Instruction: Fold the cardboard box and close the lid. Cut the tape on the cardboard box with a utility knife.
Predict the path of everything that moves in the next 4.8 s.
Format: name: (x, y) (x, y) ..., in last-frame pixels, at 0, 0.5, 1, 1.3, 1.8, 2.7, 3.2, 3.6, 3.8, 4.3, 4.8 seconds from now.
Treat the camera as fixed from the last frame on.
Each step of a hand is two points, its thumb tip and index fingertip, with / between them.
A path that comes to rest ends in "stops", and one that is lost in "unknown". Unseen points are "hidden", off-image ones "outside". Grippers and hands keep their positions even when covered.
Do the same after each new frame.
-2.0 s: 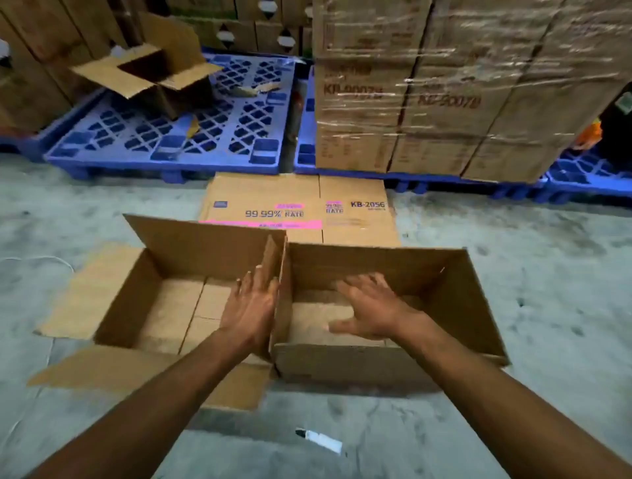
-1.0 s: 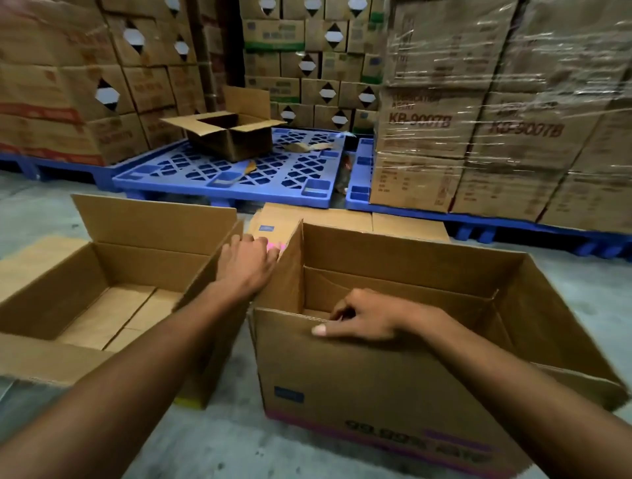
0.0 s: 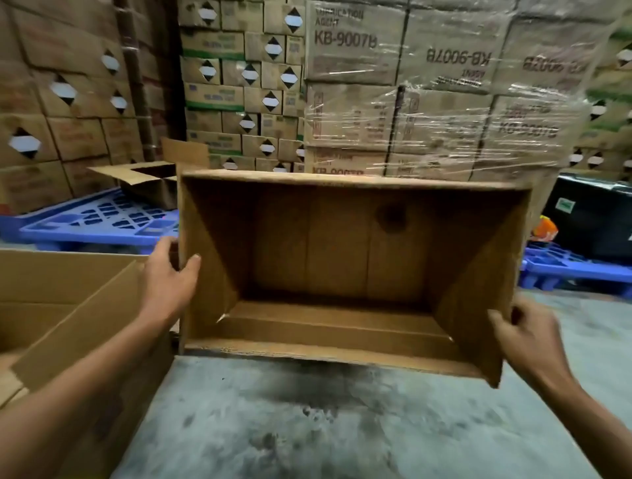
cardboard box with pink stripe: (351, 272) (334, 357) (321, 366) (318, 379) (316, 380) (303, 376) (275, 392) (262, 397) stops
utility knife with white handle: outside outside outside outside outside (402, 338) (406, 354) (364, 351) (358, 354) (364, 362) (419, 377)
left hand: (197, 256)/(194, 250) (212, 293)/(212, 301) (132, 306)/(178, 324) (204, 330)/(188, 314) (355, 411)/(345, 352) (310, 334)/(305, 339) (301, 363)/(301, 337) (322, 356)/(314, 331) (320, 360)/(311, 331) (323, 361)/(309, 328) (328, 365)/(311, 332)
right hand: (489, 310)/(486, 319) (447, 322)/(434, 345) (499, 329)/(454, 343) (452, 349)/(457, 348) outside (406, 345)/(399, 341) (406, 358)/(409, 362) (363, 345)/(357, 342) (357, 346)/(344, 341) (365, 343)/(348, 337) (425, 359)/(404, 362)

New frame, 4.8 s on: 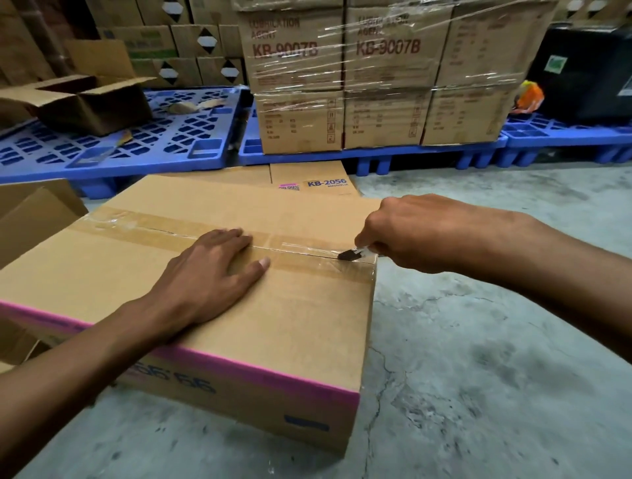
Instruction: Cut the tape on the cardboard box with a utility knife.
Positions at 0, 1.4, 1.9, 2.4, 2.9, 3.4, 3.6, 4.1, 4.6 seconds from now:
cardboard box with pink stripe: (202, 301) (248, 293) (246, 291) (244, 290) (240, 291) (235, 290) (236, 293) (226, 295) (275, 304)
utility knife with white handle: (365, 251) (428, 253) (429, 258) (420, 264) (418, 272) (405, 304) (417, 296) (338, 193) (341, 195)
left hand: (268, 258)/(255, 231) (392, 210)/(342, 201) (385, 220)/(346, 199) (380, 217)/(341, 213) (382, 219)/(341, 202) (378, 227)/(348, 201) (381, 230)/(349, 203) (184, 232)/(158, 218) (135, 254)/(120, 238)
right hand: (376, 234)/(355, 242) (420, 243)/(411, 261) (420, 250)/(414, 267) (404, 251)/(397, 273) (401, 258)/(397, 278) (386, 285)/(401, 320) (405, 276)/(399, 298) (347, 189)/(349, 208) (356, 193)/(357, 211)

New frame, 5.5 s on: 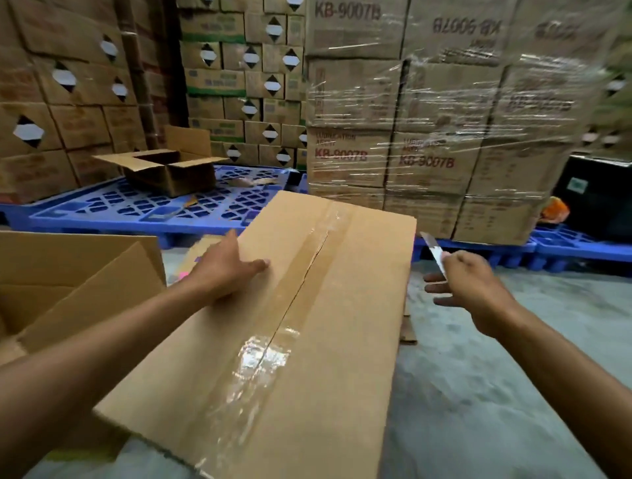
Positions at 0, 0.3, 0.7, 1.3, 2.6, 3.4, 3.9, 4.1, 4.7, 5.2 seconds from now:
cardboard box with pink stripe: (286, 331) (294, 336) (310, 333) (313, 332) (251, 369) (252, 367) (263, 372) (267, 371) (280, 372) (281, 372)
utility knife with white handle: (437, 257) (398, 288) (464, 242) (471, 295) (359, 343) (409, 372) (440, 382) (465, 383) (454, 384) (450, 382)
left hand: (268, 257)/(235, 233) (252, 276)/(212, 289) (278, 268)/(254, 245) (248, 279)/(234, 257) (324, 308)/(331, 291) (325, 311)/(332, 293) (325, 313)/(333, 294) (332, 311)/(335, 294) (427, 334)/(384, 299) (424, 329)/(385, 300)
right hand: (442, 249)/(429, 261) (406, 290)/(390, 301) (476, 242)/(462, 264) (470, 293)/(470, 315) (372, 328)/(379, 336) (429, 352)/(428, 366) (460, 365)/(469, 379) (471, 377)/(494, 392) (462, 379)/(458, 400) (455, 376)/(457, 402)

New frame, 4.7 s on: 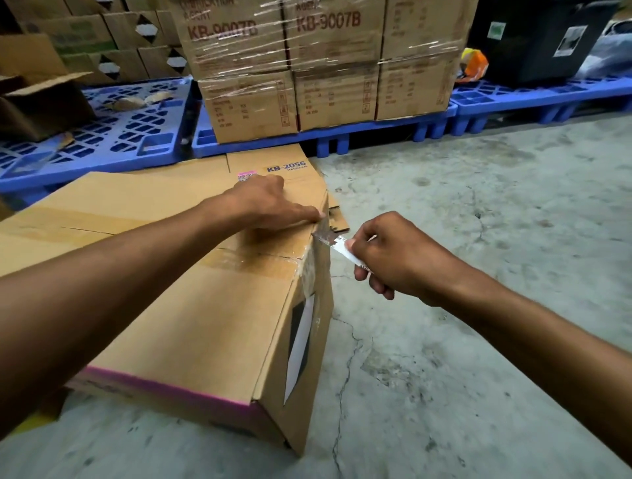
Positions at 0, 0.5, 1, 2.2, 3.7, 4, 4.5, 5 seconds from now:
cardboard box with pink stripe: (173, 291) (174, 291) (173, 290) (172, 291) (168, 288) (159, 295) (132, 303) (161, 272)
utility knife with white handle: (344, 249) (339, 247) (327, 260) (324, 280) (291, 315) (330, 264) (313, 204) (281, 141)
left hand: (323, 210)/(282, 188) (319, 205)/(283, 189) (317, 204)/(278, 190) (316, 204)/(275, 195) (318, 211)/(275, 199) (320, 227)/(288, 201) (201, 233)/(193, 203) (243, 196)/(224, 185)
right hand: (351, 241)/(349, 262) (343, 240)/(347, 265) (329, 250)/(335, 282) (330, 268)/(341, 300) (290, 303)/(300, 335) (337, 260)/(340, 289) (313, 194)/(299, 200) (274, 125)/(274, 144)

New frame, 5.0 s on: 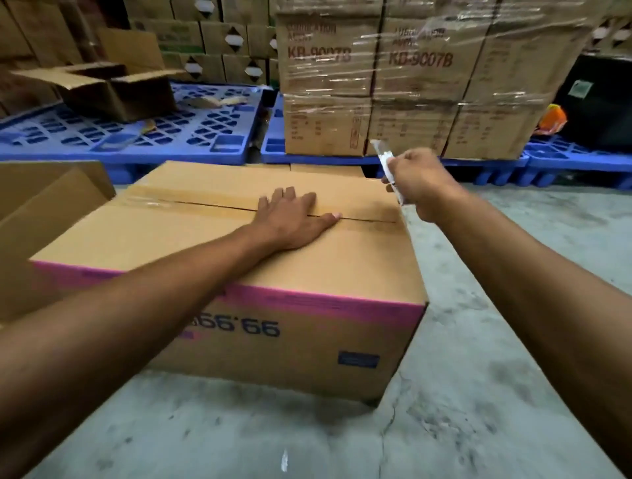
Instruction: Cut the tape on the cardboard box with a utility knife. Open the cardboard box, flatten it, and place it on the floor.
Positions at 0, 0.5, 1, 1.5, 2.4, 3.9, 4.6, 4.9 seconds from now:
cardboard box with pink stripe: (242, 272) (233, 273) (237, 280) (242, 283) (329, 151) (334, 229) (372, 154) (366, 159)
utility knife with white handle: (388, 170) (288, 438) outside hidden hidden hidden hidden hidden
left hand: (337, 215)/(313, 199) (289, 231)/(286, 209) (279, 263)/(276, 228) (179, 200)/(155, 192) (98, 77)/(121, 111) (289, 193)/(276, 165) (105, 5)/(101, 5) (110, 88)/(119, 82)
right hand: (387, 154)/(378, 171) (302, 409)/(318, 436) (296, 473)/(292, 455) (322, 213)/(327, 198) (478, 135)/(496, 131) (391, 226)/(391, 202) (559, 92)/(534, 82) (510, 159)/(496, 75)

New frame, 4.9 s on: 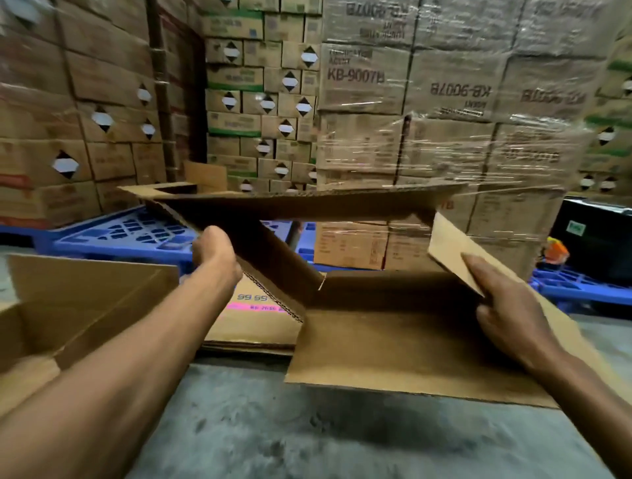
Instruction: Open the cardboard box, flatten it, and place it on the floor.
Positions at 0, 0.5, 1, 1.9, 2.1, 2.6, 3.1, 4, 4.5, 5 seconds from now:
cardboard box with pink stripe: (380, 296) (345, 416) (345, 454) (332, 468) (329, 463) outside outside outside outside outside
left hand: (219, 237)/(223, 232) (226, 405)/(233, 404) outside (283, 473)/(274, 432) outside/(275, 436) outside/(262, 443) (250, 450)/(237, 422) outside/(322, 447) outside outside
right hand: (484, 308)/(467, 251) outside/(394, 461) outside outside/(355, 441) outside/(353, 445) outside/(346, 450) (322, 470)/(334, 430) outside/(423, 449) outside outside

